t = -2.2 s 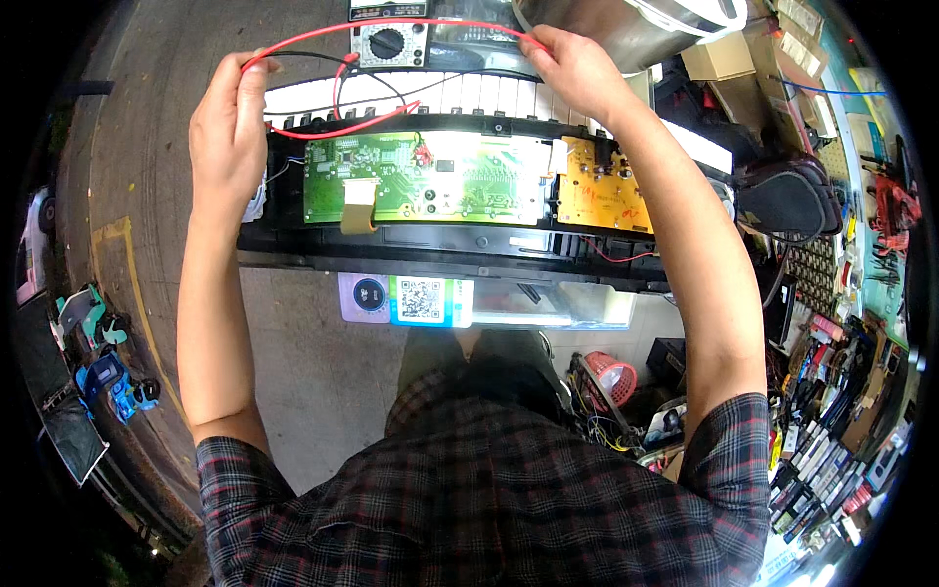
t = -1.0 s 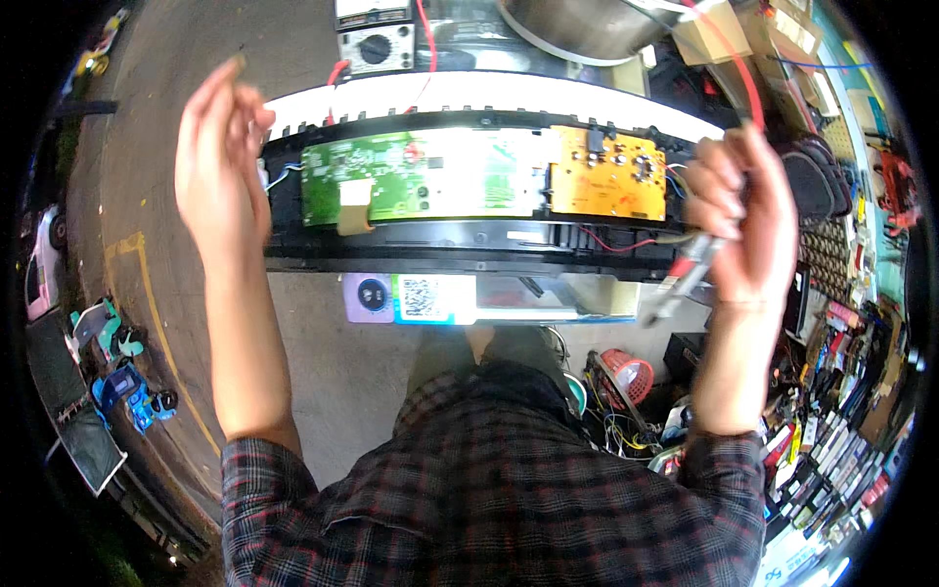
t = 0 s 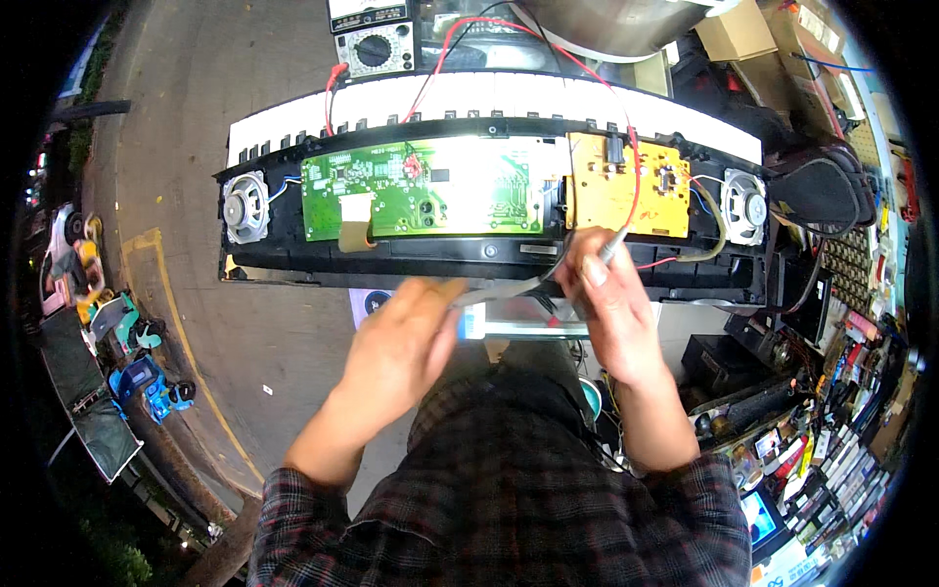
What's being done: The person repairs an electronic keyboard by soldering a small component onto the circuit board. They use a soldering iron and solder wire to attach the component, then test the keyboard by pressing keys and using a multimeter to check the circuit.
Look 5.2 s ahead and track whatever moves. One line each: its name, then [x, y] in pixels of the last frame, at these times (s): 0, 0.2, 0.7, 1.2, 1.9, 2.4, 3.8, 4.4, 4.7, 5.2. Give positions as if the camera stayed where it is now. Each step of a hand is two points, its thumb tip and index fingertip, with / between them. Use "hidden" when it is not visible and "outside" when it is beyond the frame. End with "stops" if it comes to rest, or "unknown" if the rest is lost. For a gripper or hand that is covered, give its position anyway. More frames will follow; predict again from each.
red test probe with red lead: [603, 260] [583, 340] [555, 264] [539, 213] [497, 207] [514, 202] [396, 55] [418, 38] [575, 110] [521, 215]
black test probe with black lead: [477, 295] [305, 220] [302, 184] [299, 194] [330, 198] [331, 199] [347, 187] [345, 187] [341, 190] [334, 192]
left hand: [441, 312]/[445, 272] [351, 231]/[352, 208] [332, 184]/[327, 164] [322, 197]/[315, 181] [365, 191]/[353, 187] [371, 189]/[359, 184] [386, 184]/[371, 163] [385, 179]/[384, 171] [385, 187]/[384, 177] [366, 188]/[364, 176]
right hand: [592, 266]/[573, 284] [590, 287]/[568, 331] [599, 239]/[555, 241] [535, 231]/[519, 200] [485, 217]/[479, 178] [508, 198]/[494, 172] [385, 51]/[396, 33] [396, 39]/[389, 13] [603, 111]/[567, 101] [501, 221]/[499, 186]

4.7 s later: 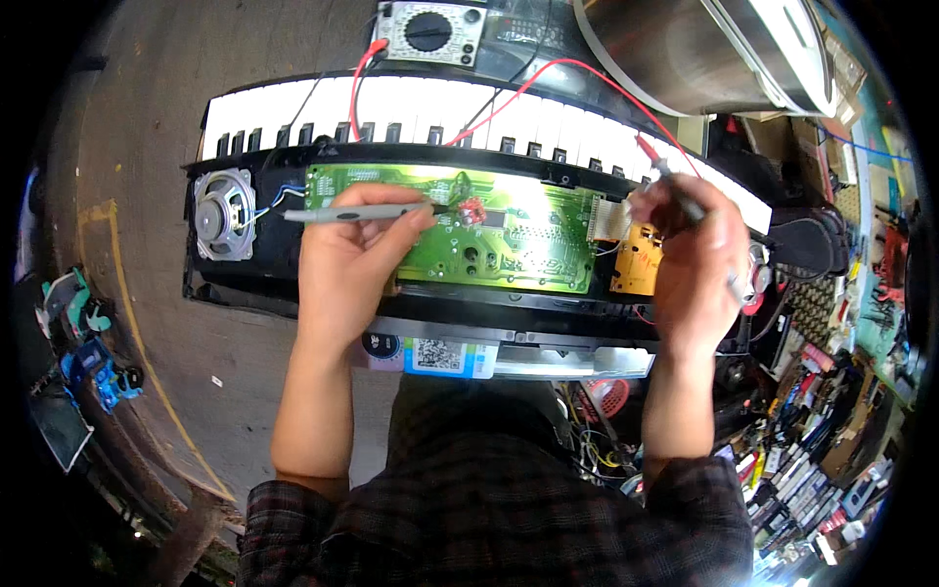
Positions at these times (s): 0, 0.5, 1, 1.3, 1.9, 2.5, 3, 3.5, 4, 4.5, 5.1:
red test probe with red lead: [684, 201] [585, 284] [575, 286] [567, 281] [531, 265] [525, 263] [529, 259] [531, 258] stops
left hand: [418, 218]/[414, 203] [394, 216]/[389, 199] [392, 221]/[385, 202] [391, 218]/[386, 201] [394, 218]/[389, 201] [397, 222]/[392, 205] [404, 219]/[400, 201] [407, 215]/[400, 201] [410, 213]/[405, 200] [412, 209]/[409, 197] [414, 209]/[412, 197]
right hand: [718, 220]/[672, 183] [560, 284]/[570, 250] [547, 281]/[558, 244] [536, 270]/[547, 233] [504, 255]/[512, 213] [499, 257]/[504, 209] [502, 249]/[511, 216] [503, 247]/[512, 217] stops

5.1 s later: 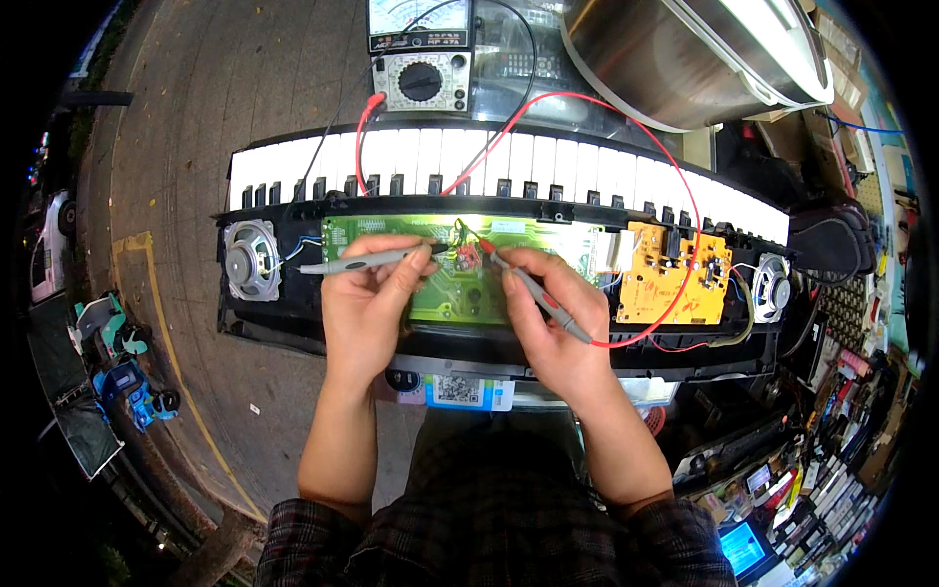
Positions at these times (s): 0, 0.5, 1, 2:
red test probe with red lead: [536, 292] [539, 293] [553, 284] [548, 67]
left hand: [420, 256]/[418, 244] [424, 256]/[422, 243] [431, 253]/[430, 243] [283, 291]/[283, 258]
right hand: [509, 284]/[510, 262] [512, 281]/[513, 257] [528, 274]/[525, 254] [547, 83]/[564, 62]

